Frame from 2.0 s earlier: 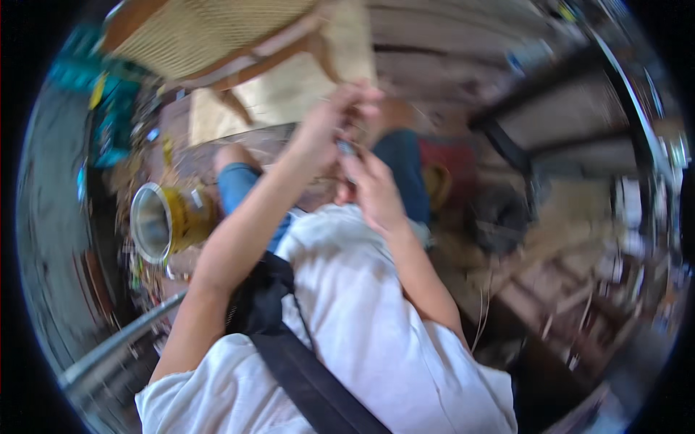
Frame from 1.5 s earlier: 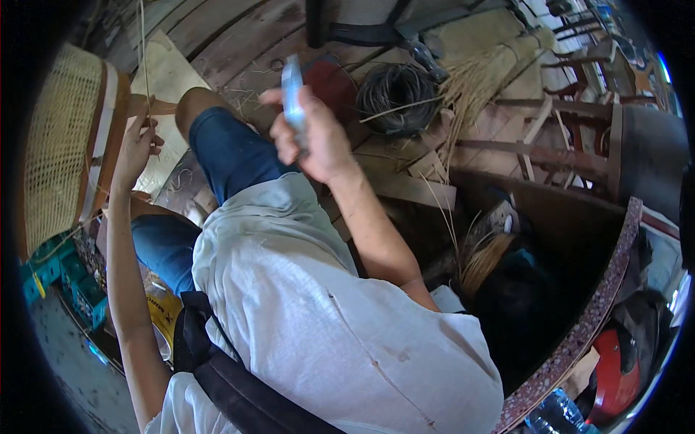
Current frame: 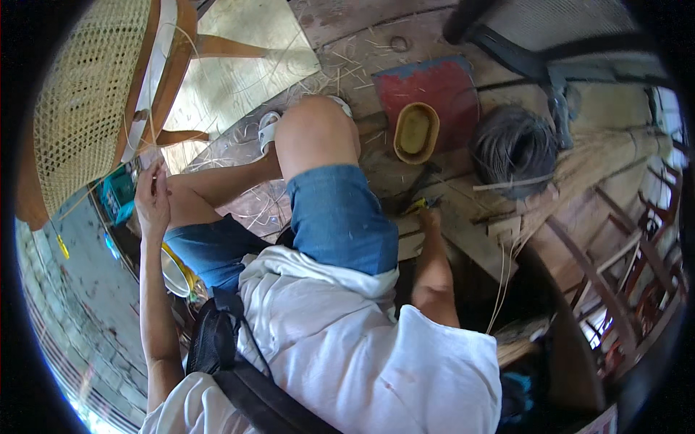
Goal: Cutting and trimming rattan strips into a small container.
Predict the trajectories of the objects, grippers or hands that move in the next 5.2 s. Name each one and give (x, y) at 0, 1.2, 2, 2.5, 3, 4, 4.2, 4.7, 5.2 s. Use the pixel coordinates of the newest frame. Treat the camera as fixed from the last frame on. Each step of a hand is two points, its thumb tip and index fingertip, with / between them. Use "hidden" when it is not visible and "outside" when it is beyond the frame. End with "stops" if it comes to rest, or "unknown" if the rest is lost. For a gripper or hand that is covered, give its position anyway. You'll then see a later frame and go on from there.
long thin rattan strip: hidden (148, 164) (135, 201) (112, 208) (135, 244) (130, 155) (166, 183) (192, 198) (218, 203)
yellow-handled pliers: (420, 205) hidden (293, 157) (274, 261) (239, 298) hidden (236, 243) (296, 277) (304, 286)
tan oval plastic container: (416, 132) (436, 115) (252, 226) (218, 270) stops
left hand: (161, 173)/(160, 160) (161, 185)/(159, 174) (173, 243)/(164, 210) (179, 264)/(157, 233) (196, 288)/(174, 256) (233, 261)/(235, 241) (233, 258)/(228, 231) (240, 266)/(234, 229) (254, 268)/(252, 233)
right hand: (417, 207)/(421, 212) (444, 140)/(452, 143) (302, 176)/(303, 156) (261, 269)/(249, 232) (235, 306)/(230, 289) unknown

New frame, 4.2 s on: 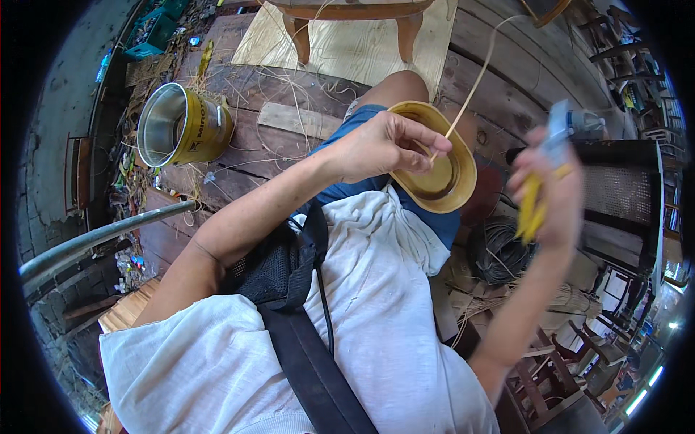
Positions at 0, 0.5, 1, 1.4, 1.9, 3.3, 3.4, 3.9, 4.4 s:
long thin rattan strip: (475, 87) (471, 111) (478, 132) (482, 132) (496, 152) (504, 149) (500, 156) (495, 146) (501, 146)
yellow-handled pliers: (545, 171) (438, 216) (435, 226) (435, 234) (445, 239) (445, 244) (447, 245) (440, 236) (441, 237)
left hand: (428, 163)/(446, 146) (433, 173)/(456, 151) (437, 184)/(459, 164) (439, 197)/(463, 172) (445, 176)/(461, 169) (446, 187)/(465, 173) (451, 181)/(468, 173) (449, 191)/(468, 177) (449, 195)/(469, 178)
right hand: (531, 151)/(529, 138) (421, 212)/(422, 201) (420, 218)/(422, 210) (421, 221)/(422, 216) (430, 229)/(435, 212) (431, 233)/(431, 226) (435, 235)/(436, 228) (428, 229)/(433, 221) (427, 226)/(429, 222)

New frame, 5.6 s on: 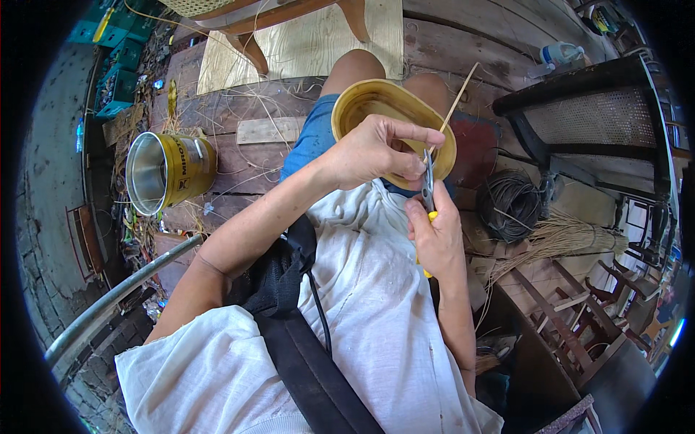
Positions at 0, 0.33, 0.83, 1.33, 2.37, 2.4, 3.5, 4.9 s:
yellow-handled pliers: (429, 209) (445, 216) (427, 212) stops
left hand: (421, 167)/(440, 142) (421, 150)/(431, 141) (422, 160)/(439, 140) (420, 169)/(443, 142) (421, 164)/(443, 138) (422, 165)/(443, 138) (424, 167)/(444, 144) (421, 158)/(439, 136)
right hand: (409, 200)/(416, 197) (426, 213)/(431, 191) (411, 212)/(416, 197) (410, 209)/(416, 201) (412, 207)/(412, 190) (412, 207)/(412, 190) (413, 209)/(417, 199) (412, 213)/(415, 185)

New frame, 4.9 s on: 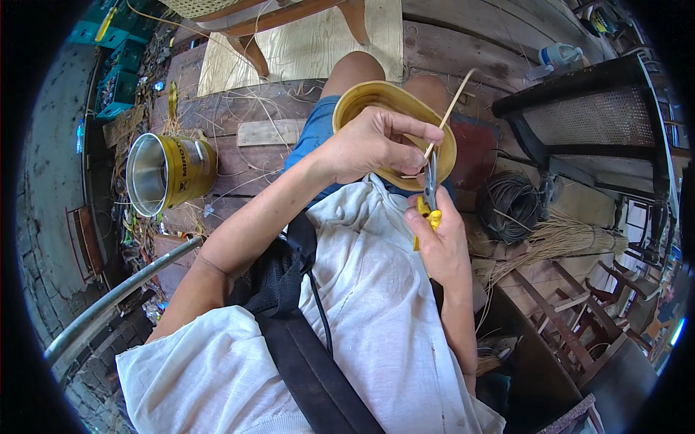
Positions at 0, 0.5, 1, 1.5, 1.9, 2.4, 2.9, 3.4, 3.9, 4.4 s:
right hand: (412, 214)/(415, 186) (407, 210)/(413, 203) (408, 222)/(411, 201) (410, 222)/(415, 195) (407, 210)/(416, 205) (408, 220)/(412, 205) (414, 218)/(419, 193) (408, 210)/(414, 197) (420, 217)/(424, 195) (414, 215)/(419, 183)

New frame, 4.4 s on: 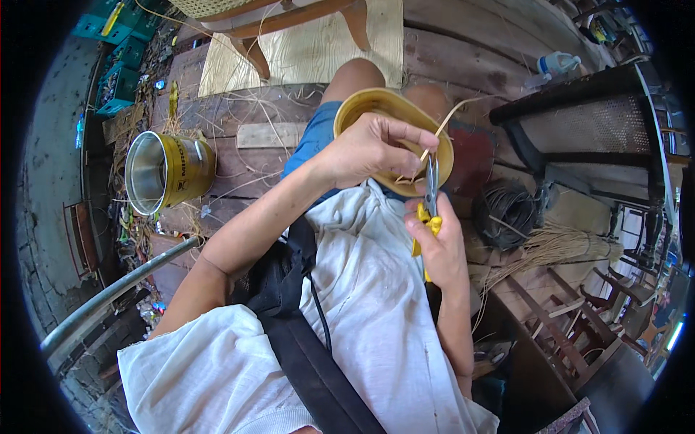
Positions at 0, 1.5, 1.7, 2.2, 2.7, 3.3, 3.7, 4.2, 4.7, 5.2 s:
long thin rattan strip: (452, 113) (455, 113) (455, 114) (458, 115) (457, 117) (461, 118) (463, 126) (460, 122) (465, 123) (466, 79)
yellow-handled pliers: (429, 217) (423, 218) (423, 214) (430, 219) (423, 219) (425, 219) (435, 224) (422, 214) (433, 221) (519, 22)
left hand: (418, 165)/(434, 148) (416, 164)/(433, 149) (414, 170)/(434, 151) (414, 170)/(434, 147) (416, 167)/(435, 149) (416, 173)/(436, 146) (418, 159)/(430, 152) (415, 173)/(436, 149) (408, 163)/(427, 154) (406, 175)/(414, 169)
right hand: (411, 222)/(416, 191) (408, 221)/(411, 202) (406, 214)/(412, 199) (412, 222)/(414, 204) (408, 223)/(411, 203) (408, 220)/(409, 200) (418, 227)/(420, 202) (406, 219)/(407, 200) (417, 223)/(418, 204) (496, 7)/outside

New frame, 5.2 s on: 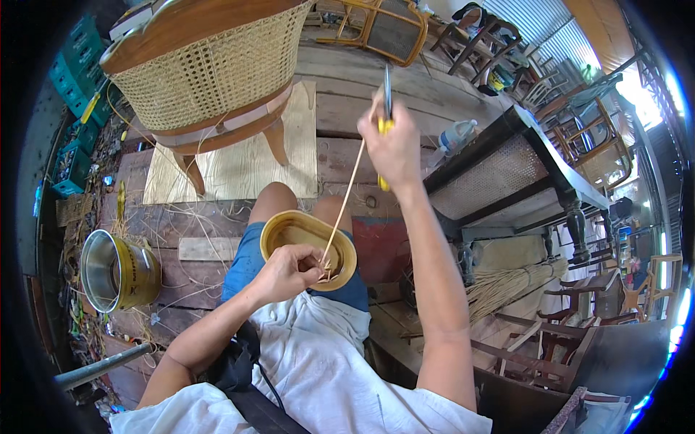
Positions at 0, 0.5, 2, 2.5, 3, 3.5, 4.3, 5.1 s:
long thin rattan strip: (350, 187) (362, 145) (321, 217) (316, 210) (304, 210) (319, 209) stops
yellow-handled pliers: (386, 126) (417, 100) (327, 303) (341, 303) (333, 301) (327, 298) (345, 299) (328, 296)
left hand: (319, 271)/(325, 266) (324, 267)/(328, 252) (308, 278)/(322, 252) (316, 263)/(326, 241) (308, 257)/(313, 246) (308, 271)/(320, 248) (310, 258)/(319, 247) (311, 269)/(322, 241)
right hand: (366, 120)/(376, 107) (400, 86)/(408, 77) (311, 304)/(313, 295) (324, 304)/(321, 292) (318, 306)/(315, 288) (313, 302)/(313, 291) (328, 299)/(326, 286) (314, 299)/(315, 290)

